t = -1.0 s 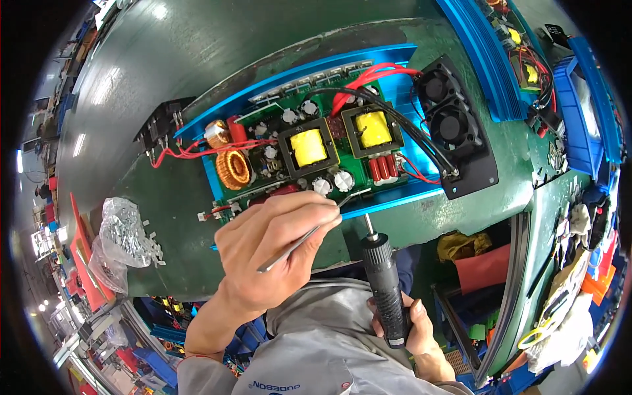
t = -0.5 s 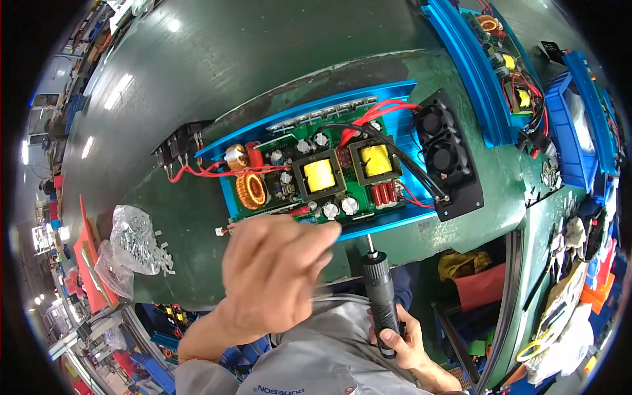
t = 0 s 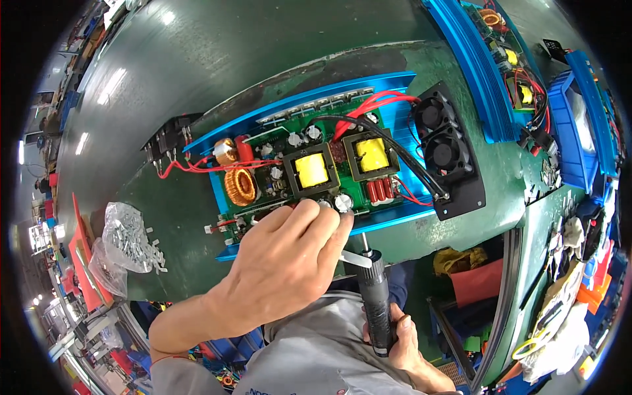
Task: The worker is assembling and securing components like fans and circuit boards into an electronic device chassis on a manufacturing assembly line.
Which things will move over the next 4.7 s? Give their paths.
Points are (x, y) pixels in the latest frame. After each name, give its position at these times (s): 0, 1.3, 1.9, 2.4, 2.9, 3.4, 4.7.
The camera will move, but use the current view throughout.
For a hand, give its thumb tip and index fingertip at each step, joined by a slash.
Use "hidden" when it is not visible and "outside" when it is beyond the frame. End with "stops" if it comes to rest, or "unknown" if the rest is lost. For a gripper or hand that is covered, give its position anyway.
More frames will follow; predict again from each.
black electric screwdriver: (375, 299) (476, 184) (497, 192) (497, 202) (497, 208) (449, 276) (356, 292)
metal tweezers: (352, 258) (334, 153) (337, 138) (203, 238) (202, 254) stops
black dual-fan end panel: (447, 151) (427, 178) (448, 160) (453, 128) (450, 134) stops
left hand: (326, 245)/(344, 214) (340, 163)/(326, 159) (349, 151)/(329, 147) (215, 247)/(197, 234) (153, 230)/(152, 223) (208, 217)/(216, 208) (307, 208)/(303, 205)
right hand: (400, 319)/(363, 310) (476, 209)/(496, 183) (479, 138)/(480, 106) (462, 168)/(477, 121) (511, 207)/(531, 189) (424, 309)/(426, 287) (393, 295)/(349, 306)

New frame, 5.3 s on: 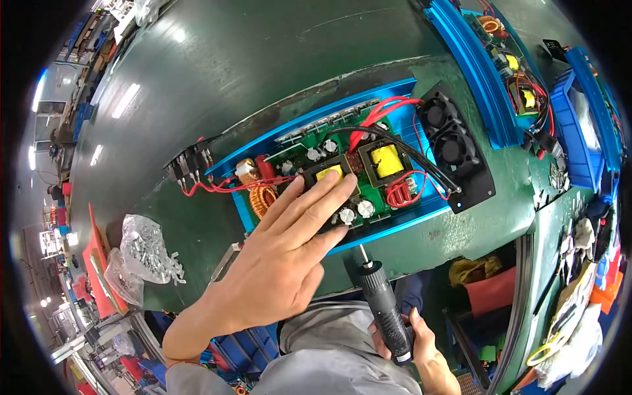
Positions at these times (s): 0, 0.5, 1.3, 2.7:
black electric screwdriver: (384, 308) (379, 312) (379, 294) (341, 301)
left hand: (314, 258)/(342, 238) (328, 256)/(338, 232) (166, 256)/(164, 253) (281, 220)/(287, 213)
right hand: (416, 307)/(364, 327) (408, 319)/(367, 319) (404, 318)/(379, 305) (368, 326)/(356, 308)

